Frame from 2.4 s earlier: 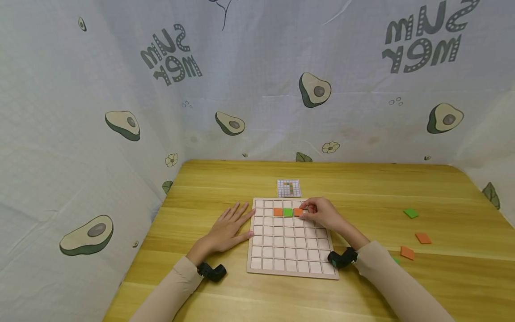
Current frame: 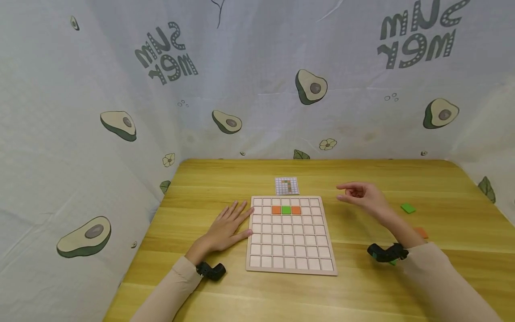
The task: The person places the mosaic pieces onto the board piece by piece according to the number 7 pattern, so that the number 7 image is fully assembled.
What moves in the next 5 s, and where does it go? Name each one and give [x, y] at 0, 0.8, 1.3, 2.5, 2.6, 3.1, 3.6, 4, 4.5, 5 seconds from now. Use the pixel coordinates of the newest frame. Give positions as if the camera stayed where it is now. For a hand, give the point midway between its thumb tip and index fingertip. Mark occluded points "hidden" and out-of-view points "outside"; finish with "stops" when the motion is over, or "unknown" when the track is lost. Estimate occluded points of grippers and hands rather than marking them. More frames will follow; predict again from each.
right hand: [349, 193] [403, 198] [420, 204] unknown

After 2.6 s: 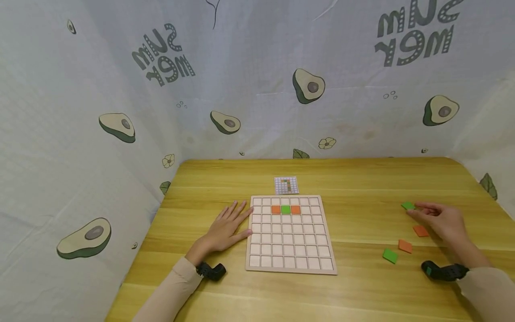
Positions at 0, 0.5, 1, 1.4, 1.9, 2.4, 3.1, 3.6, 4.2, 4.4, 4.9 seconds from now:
green square tile: [408, 206] [408, 206] [407, 206] [408, 207] [409, 206] [405, 201] [379, 199] [366, 201] [350, 205] [343, 207] [330, 210]
right hand: [422, 211] [424, 211] [423, 212] [425, 212] [426, 210] [422, 205] [395, 202] [381, 203] [364, 206] [358, 208] [344, 212]

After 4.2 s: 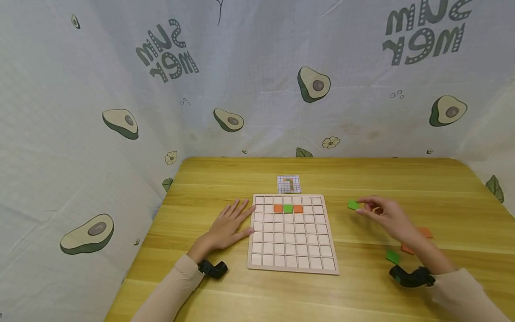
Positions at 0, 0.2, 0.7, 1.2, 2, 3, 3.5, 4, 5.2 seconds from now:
green square tile: [354, 206] [347, 208] [333, 210] [321, 215] [309, 218] [302, 217] stops
right hand: [368, 207] [361, 209] [348, 212] [335, 218] [322, 221] [315, 218] [312, 219] [311, 219] [329, 213]

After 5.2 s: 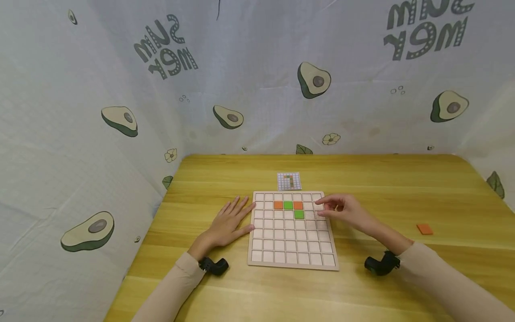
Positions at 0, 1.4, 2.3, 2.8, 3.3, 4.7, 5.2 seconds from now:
orange square tile: [408, 243] [408, 243] [409, 245] [409, 241] [403, 230] [346, 219] [325, 218]
right hand: [329, 210] [425, 249] [426, 249] [425, 243] [419, 231] [360, 221] [339, 222]

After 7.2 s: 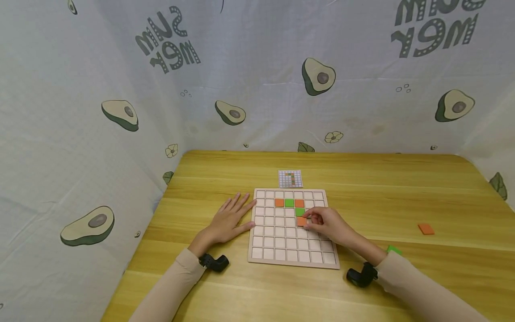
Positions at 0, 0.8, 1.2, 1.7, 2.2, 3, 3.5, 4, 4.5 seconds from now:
right hand: [314, 224] [313, 225] [313, 225] [324, 219] [364, 215] [413, 255] [410, 259] stops

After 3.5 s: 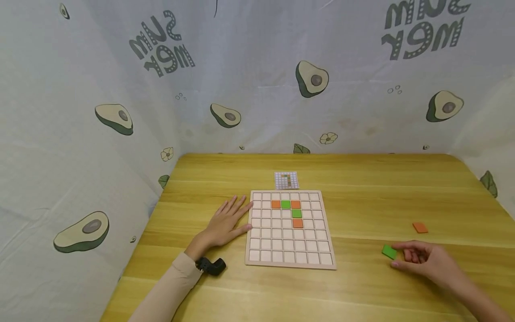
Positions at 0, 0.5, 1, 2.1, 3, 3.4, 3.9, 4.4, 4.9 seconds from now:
green square tile: [389, 252] [389, 252] [388, 252] [388, 253] [371, 233] [350, 228] [329, 227] [311, 228] [303, 231]
right hand: [405, 257] [405, 257] [404, 257] [404, 257] [385, 234] [364, 229] [343, 229] [324, 231] [315, 234]

